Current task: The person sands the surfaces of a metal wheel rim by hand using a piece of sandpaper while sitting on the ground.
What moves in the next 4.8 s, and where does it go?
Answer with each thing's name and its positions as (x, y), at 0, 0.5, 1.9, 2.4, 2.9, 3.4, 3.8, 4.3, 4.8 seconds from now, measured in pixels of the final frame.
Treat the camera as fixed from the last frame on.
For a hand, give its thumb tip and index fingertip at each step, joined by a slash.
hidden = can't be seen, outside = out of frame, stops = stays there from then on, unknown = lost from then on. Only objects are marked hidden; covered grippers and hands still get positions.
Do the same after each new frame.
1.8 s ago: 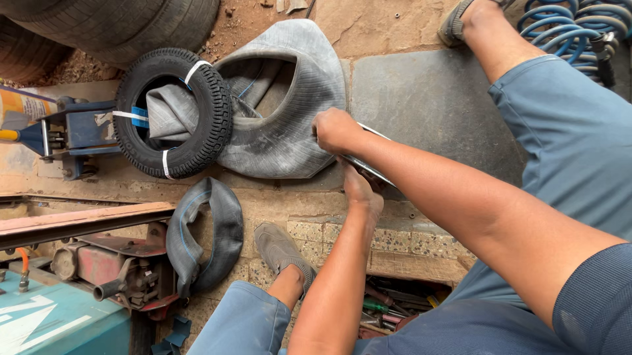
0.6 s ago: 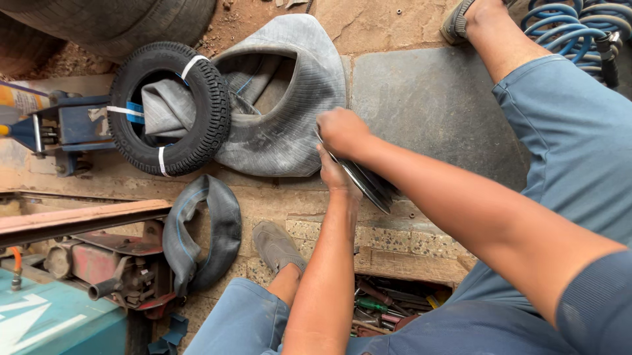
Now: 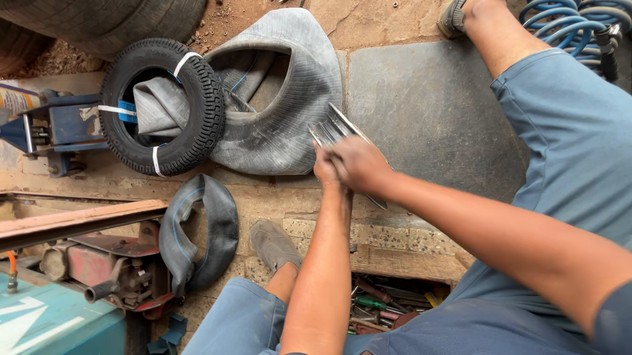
metal wheel rim: (344, 143) (348, 148) (344, 144) (353, 162) (356, 176) (360, 176) (355, 170) (355, 167) (351, 161)
left hand: (315, 140)/(332, 144) (314, 148)/(336, 148) (314, 147)/(336, 149) (316, 154)/(334, 142) (321, 148)/(337, 147) stops
right hand: (333, 160)/(327, 154) (344, 172)/(337, 169) (344, 177)/(337, 172) (328, 158)/(323, 156) (321, 141)/(320, 140) (320, 137)/(317, 135) (327, 141)/(329, 137) (331, 144)/(332, 143) (327, 143)/(329, 139)

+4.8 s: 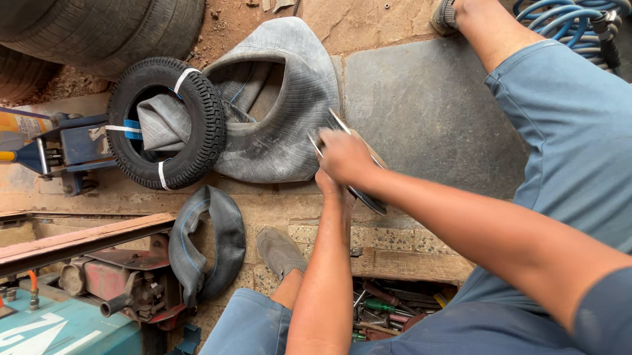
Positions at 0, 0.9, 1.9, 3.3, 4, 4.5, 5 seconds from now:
metal wheel rim: (352, 164) (357, 178) (347, 162) (349, 156) (359, 187) (350, 171) (347, 157)
left hand: (324, 155)/(334, 150) (317, 158)/(334, 146) (311, 159)/(335, 146) (314, 153)/(338, 146) stops
right hand: (324, 148)/(325, 144) (317, 132)/(318, 130) (352, 188)/(349, 186) (344, 182)/(343, 181) (321, 152)/(329, 148) (324, 159)/(327, 162) (333, 184)/(326, 180)

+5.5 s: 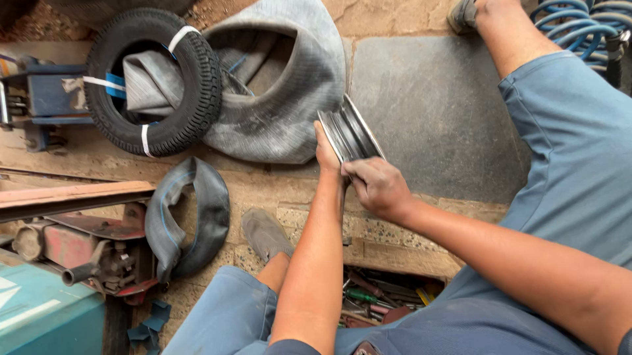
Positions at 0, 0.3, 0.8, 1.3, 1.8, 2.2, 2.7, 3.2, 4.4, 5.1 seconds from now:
metal wheel rim: (351, 139) (358, 154) (358, 137) (340, 125) (342, 131) (349, 145) (355, 157) (354, 154) (348, 141) (357, 162)
piece of sandpaper: (346, 173) (320, 100) hidden hidden hidden hidden hidden hidden (329, 123) hidden
left hand: (313, 123)/(340, 116) (315, 122)/(339, 120) (325, 133)/(340, 123) (319, 137)/(341, 131) (312, 134)/(333, 125) (317, 135)/(335, 125) (317, 134)/(336, 127) (316, 131)/(335, 124) (323, 136)/(336, 129) (324, 137)/(340, 135)
right hand: (351, 173)/(345, 169) (324, 109)/(322, 104) (317, 111)/(312, 111) (341, 147)/(341, 144) (354, 163)/(347, 159) (331, 131)/(333, 127) (325, 125)/(328, 120) (324, 121)/(326, 118) (330, 130)/(331, 125) (320, 102)/(318, 102)

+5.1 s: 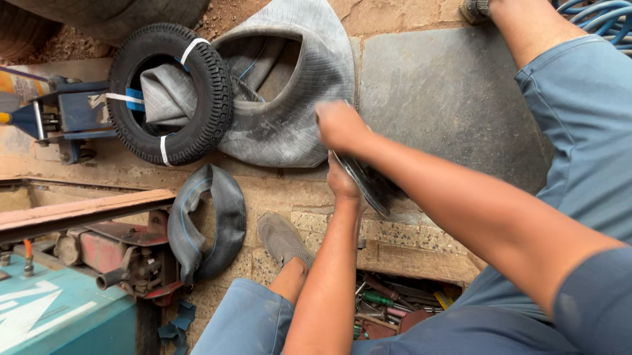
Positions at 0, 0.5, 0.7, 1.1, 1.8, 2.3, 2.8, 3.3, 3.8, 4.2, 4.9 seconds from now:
metal wheel rim: (363, 176) (365, 177) (355, 150) (352, 152) (351, 148) (348, 143) (361, 156) (367, 157) (367, 159) (402, 155) (398, 136)
piece of sandpaper: hidden hidden hidden hidden hidden (341, 172) (457, 156) (461, 138) (462, 133) (480, 116) (464, 109)
left hand: (329, 152)/(346, 148) (329, 155)/(349, 150) (335, 155)/(345, 151) (326, 148)/(345, 147) (323, 143)/(339, 135) (322, 139)/(338, 133) (319, 135)/(342, 131) (316, 140)/(341, 134) (314, 140)/(344, 134) (406, 147)/(396, 138) (448, 174)/(448, 174)
right hand: (323, 119)/(321, 119) (320, 123)/(319, 120) (341, 155)/(340, 151) (340, 158)/(339, 154) (333, 150)/(333, 150) (350, 175)/(348, 175) (456, 160)/(453, 148) (463, 138)/(459, 131) (466, 131)/(462, 124) (481, 115)/(478, 107) (464, 115)/(463, 106)

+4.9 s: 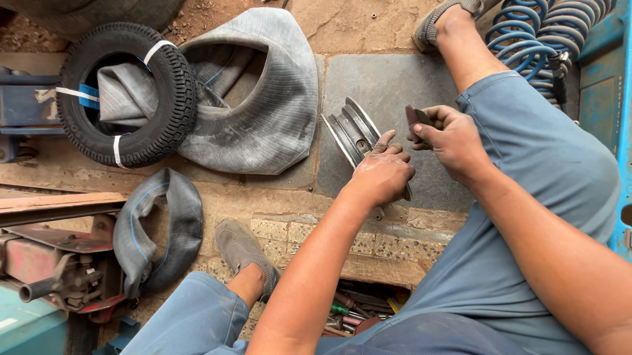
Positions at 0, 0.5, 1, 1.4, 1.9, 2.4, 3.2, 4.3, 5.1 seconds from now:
metal wheel rim: (359, 143) (379, 165) stops
piece of sandpaper: (417, 120) (401, 135) (403, 142) (411, 146) (398, 156) (401, 149) (400, 158) (407, 146) (403, 158)
left hand: (402, 178)/(403, 180) (409, 143)/(399, 144) (397, 155)/(397, 151) (401, 156)/(400, 155) (399, 157)/(398, 157) (398, 154)/(395, 154) (400, 152)/(398, 155) (393, 156)/(394, 157) (400, 158)/(398, 159)
right hand: (417, 125)/(416, 117) (412, 136)/(406, 130) (410, 141)/(410, 139) (404, 144)/(401, 144) (401, 146)/(399, 148) (408, 139)/(402, 143) stops

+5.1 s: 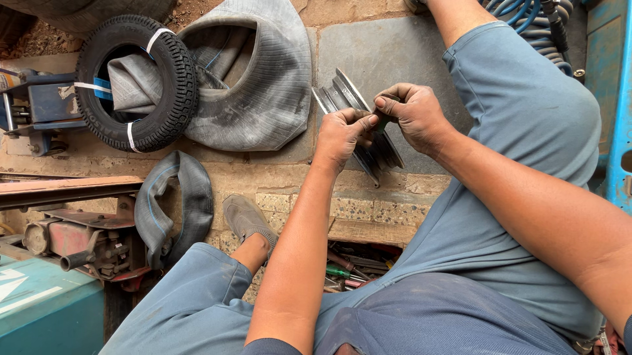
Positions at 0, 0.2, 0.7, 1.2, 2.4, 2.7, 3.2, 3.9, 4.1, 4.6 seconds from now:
metal wheel rim: (358, 127) (358, 127) (358, 127) (358, 127) (343, 111) (340, 110) (342, 110) (353, 134) (347, 112) (351, 117)
piece of sandpaper: (380, 116) (380, 115) (378, 116) (380, 111) (346, 127) hidden hidden hidden (338, 127) hidden
left hand: (376, 116)/(377, 118) (377, 119)/(377, 118) (373, 116)/(374, 119) (374, 118)/(373, 118) (314, 111)/(338, 109) (315, 113)/(340, 112) (317, 113)/(346, 115) (317, 115)/(340, 118) (318, 117)/(344, 128) (326, 122)/(349, 131)
right hand: (380, 100)/(379, 102) (376, 99)/(379, 102) (376, 100)/(377, 99) (377, 101)/(377, 97) (351, 128)/(350, 125) (338, 119)/(338, 121) (339, 117)/(338, 119) (321, 101)/(324, 99) (340, 128)/(338, 124) (342, 122)/(342, 121)

